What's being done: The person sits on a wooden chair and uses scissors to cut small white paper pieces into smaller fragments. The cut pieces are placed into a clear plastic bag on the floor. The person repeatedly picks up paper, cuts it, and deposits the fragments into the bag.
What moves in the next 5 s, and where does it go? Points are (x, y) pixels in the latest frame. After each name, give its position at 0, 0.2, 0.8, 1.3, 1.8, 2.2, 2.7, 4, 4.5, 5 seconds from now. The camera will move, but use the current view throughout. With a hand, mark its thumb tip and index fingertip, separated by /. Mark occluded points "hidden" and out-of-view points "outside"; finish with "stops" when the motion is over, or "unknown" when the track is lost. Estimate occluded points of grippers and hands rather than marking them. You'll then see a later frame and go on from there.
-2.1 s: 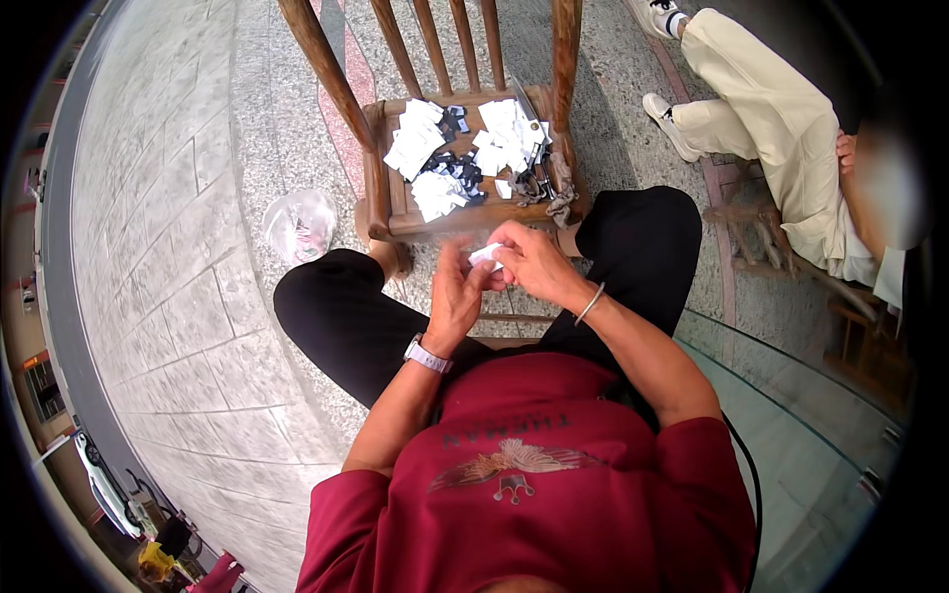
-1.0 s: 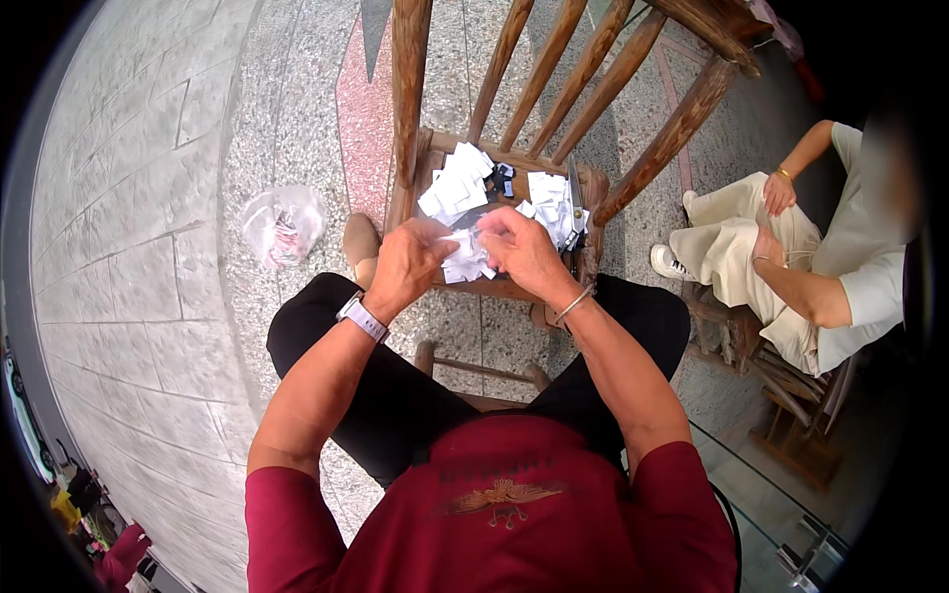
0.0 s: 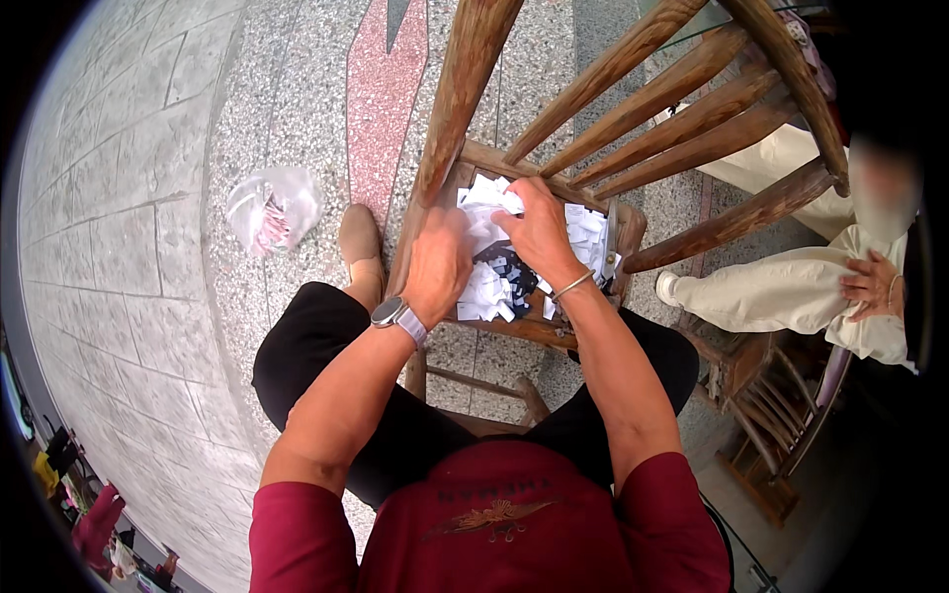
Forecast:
stack of white paper labels: (486, 208) (489, 210) (487, 212) (488, 214) (496, 215) (490, 220) (494, 229) (484, 254) (467, 222) (415, 226)
left hand: (467, 240)/(461, 229) (468, 241)/(461, 229) (467, 241)/(458, 225) (465, 241)/(460, 209) (465, 244)/(469, 221) (464, 247)/(472, 227) (460, 250)/(472, 226) (457, 257)/(467, 225) (456, 261)/(463, 234) (420, 254)/(418, 220)
right hand: (498, 214)/(512, 194) (498, 224)/(509, 202) (505, 236)/(505, 218) (503, 231)/(500, 217) (533, 203)/(522, 189) (504, 204)/(513, 195) (513, 222)/(514, 204) (507, 246)/(494, 233) (537, 218)/(529, 205) (504, 206)/(503, 191)

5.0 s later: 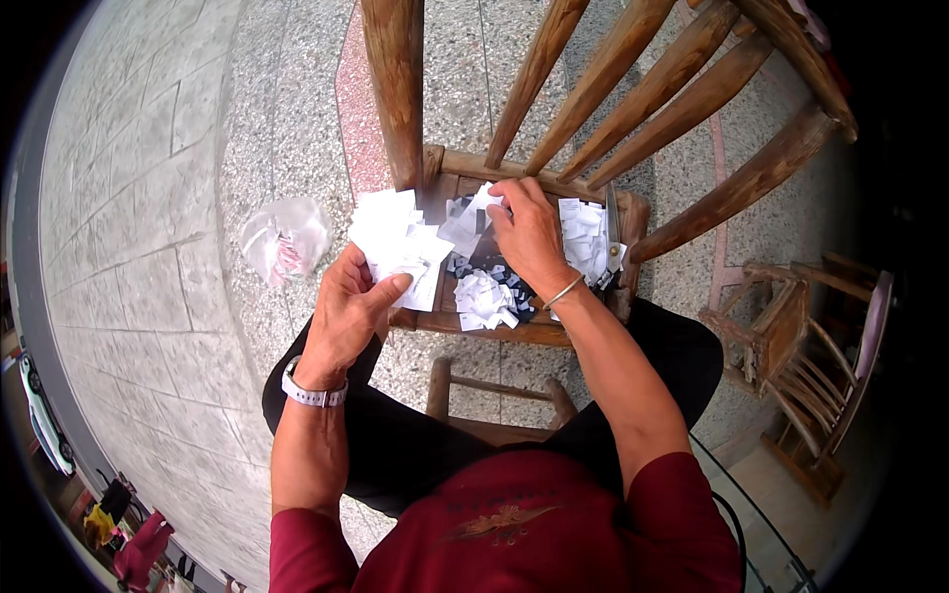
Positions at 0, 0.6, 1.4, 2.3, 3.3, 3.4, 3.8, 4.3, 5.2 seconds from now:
stack of white paper labels: (397, 245) (383, 231) (382, 224) (454, 269) (370, 220) (374, 220) (379, 221) stops
left hand: (407, 271)/(404, 237) (392, 259)/(392, 228) (389, 255)/(390, 224) (444, 303)/(458, 267) (377, 249)/(378, 225) (378, 249)/(380, 226) (384, 250)/(385, 226) stops
right hand: (496, 210)/(493, 195) (503, 222)/(496, 217) (489, 218)/(487, 211) (504, 278)/(500, 259) (506, 195)/(502, 188) (505, 198)/(501, 193) (522, 216)/(523, 213) (478, 210)/(490, 200) (487, 209)/(493, 201)

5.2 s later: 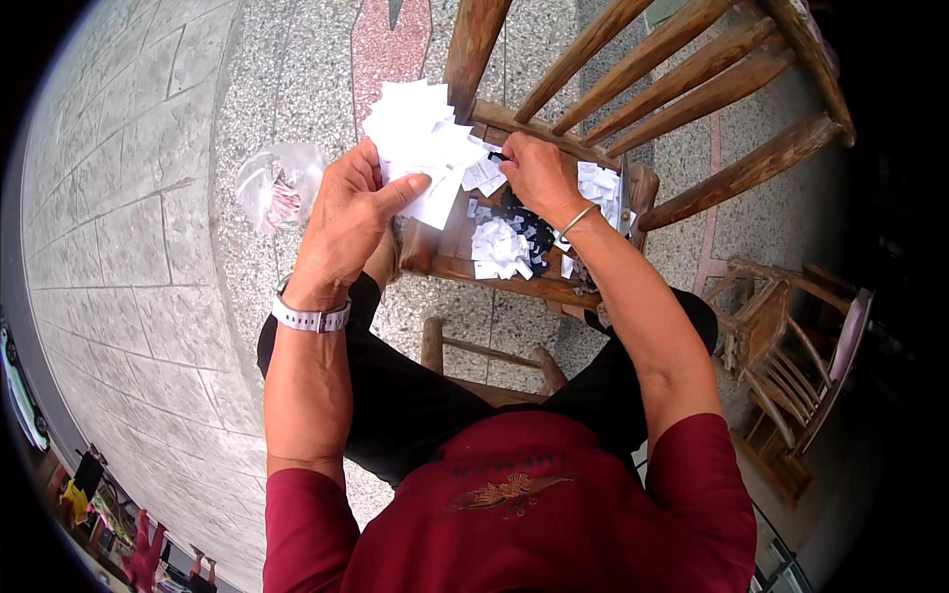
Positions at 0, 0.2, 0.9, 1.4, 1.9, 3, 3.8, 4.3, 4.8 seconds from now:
right hand: (506, 164)/(512, 157) (508, 162)/(512, 158) (514, 157)/(511, 144) (507, 163)/(511, 154) (512, 160)/(503, 144) (519, 158)/(509, 133) stops

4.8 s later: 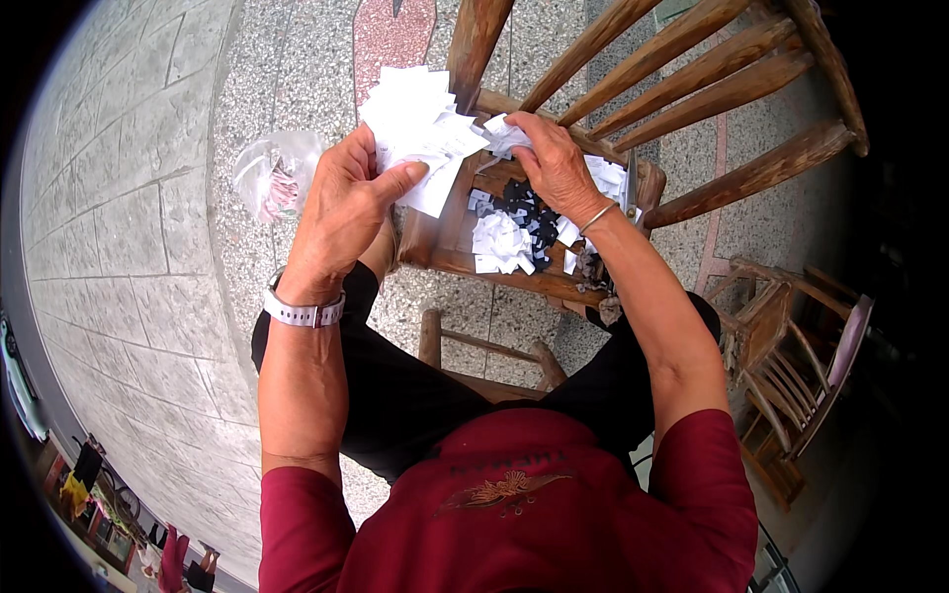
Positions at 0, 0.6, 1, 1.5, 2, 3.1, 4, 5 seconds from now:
stack of white paper labels: (420, 132) (423, 131) (425, 131) (422, 131) (426, 134) (530, 210) (527, 212) (493, 325)
left hand: (420, 164)/(422, 146) (426, 165)/(425, 146) (426, 165)/(425, 146) (422, 162)/(423, 147) (424, 166)/(427, 143) (503, 235)/(515, 207) (516, 246)/(520, 220) (497, 356)/(498, 328)
right hand: (520, 149)/(512, 119) (523, 146)/(508, 119) (517, 145)/(504, 123) (515, 148)/(503, 130) (522, 145)/(515, 133) (548, 214)/(535, 205) (519, 238)/(542, 179) (494, 344)/(497, 291)

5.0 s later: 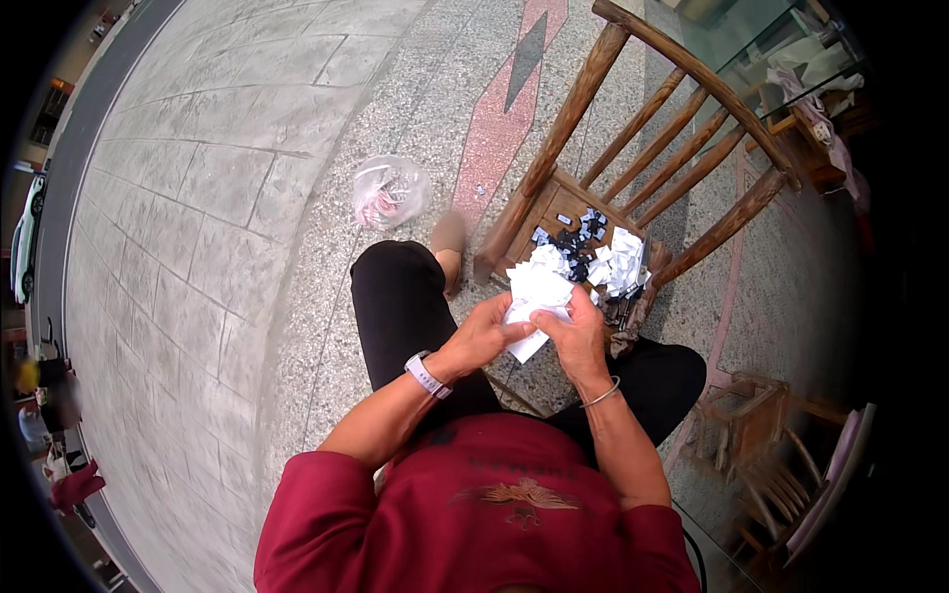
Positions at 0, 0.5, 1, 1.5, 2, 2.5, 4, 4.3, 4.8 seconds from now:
stack of white paper labels: (537, 302) (448, 229) (401, 201) (415, 200) (428, 199) (425, 193) stops
small black and white tag: (477, 191) (477, 191) (477, 191) (477, 191) (477, 191) (477, 191) hidden hidden (504, 191)
left hand: (535, 324)/(538, 312) (426, 243)/(437, 236) (396, 203)/(396, 203) (412, 192)/(406, 195) (432, 205)/(424, 210) (424, 201)/(414, 197) (481, 230)/(485, 203) (467, 212)/(466, 201) (484, 216)/(493, 205)
right hand: (536, 314)/(545, 281) (459, 244)/(466, 206) (490, 330)/(483, 319) (504, 335)/(493, 323) (492, 334)/(490, 321) (490, 334)/(487, 320) (509, 346)/(503, 337) (502, 328)/(497, 322) (575, 315)/(572, 304)

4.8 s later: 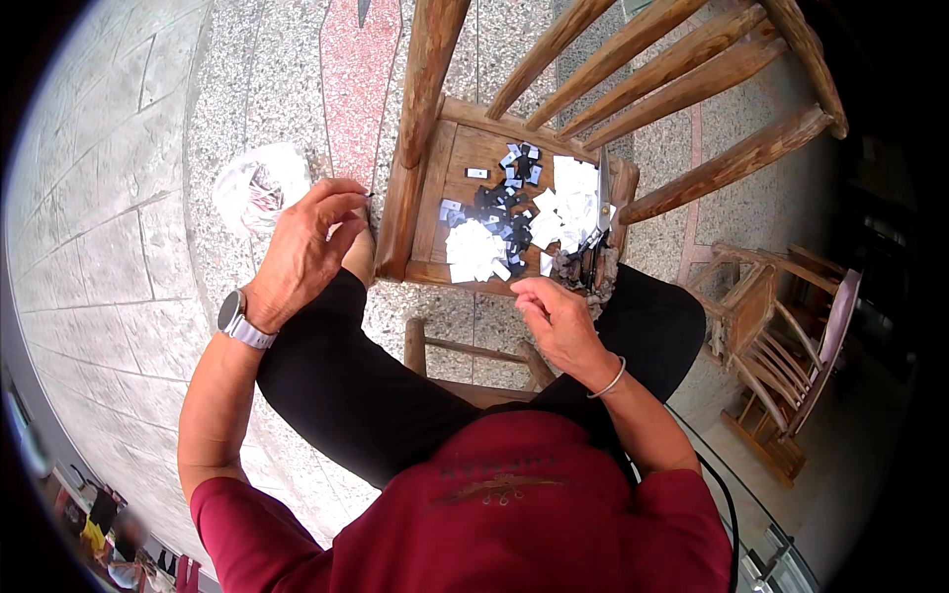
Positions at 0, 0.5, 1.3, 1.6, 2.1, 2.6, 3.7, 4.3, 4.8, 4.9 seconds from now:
pile of small white paper scraps: (474, 251) (474, 251) (488, 253) (468, 237) (465, 243) (466, 245) (430, 212) (444, 236) stops
left hand: (357, 226)/(364, 204) (459, 223)/(479, 195) (473, 263)/(494, 223) (470, 281)/(480, 245) (473, 268)/(476, 238) (468, 255)/(470, 239) (442, 206)/(441, 206) (441, 207)/(454, 203) (441, 202)/(469, 211) (442, 200)/(469, 210)
right hand: (526, 304)/(519, 289) (513, 288)/(509, 270) (510, 284)/(505, 263) (494, 290)/(481, 271) (499, 283)/(488, 264) (505, 276)/(494, 262) (500, 257)/(495, 242) (511, 221)/(513, 216) (471, 250)/(467, 241) (470, 253)/(463, 243)

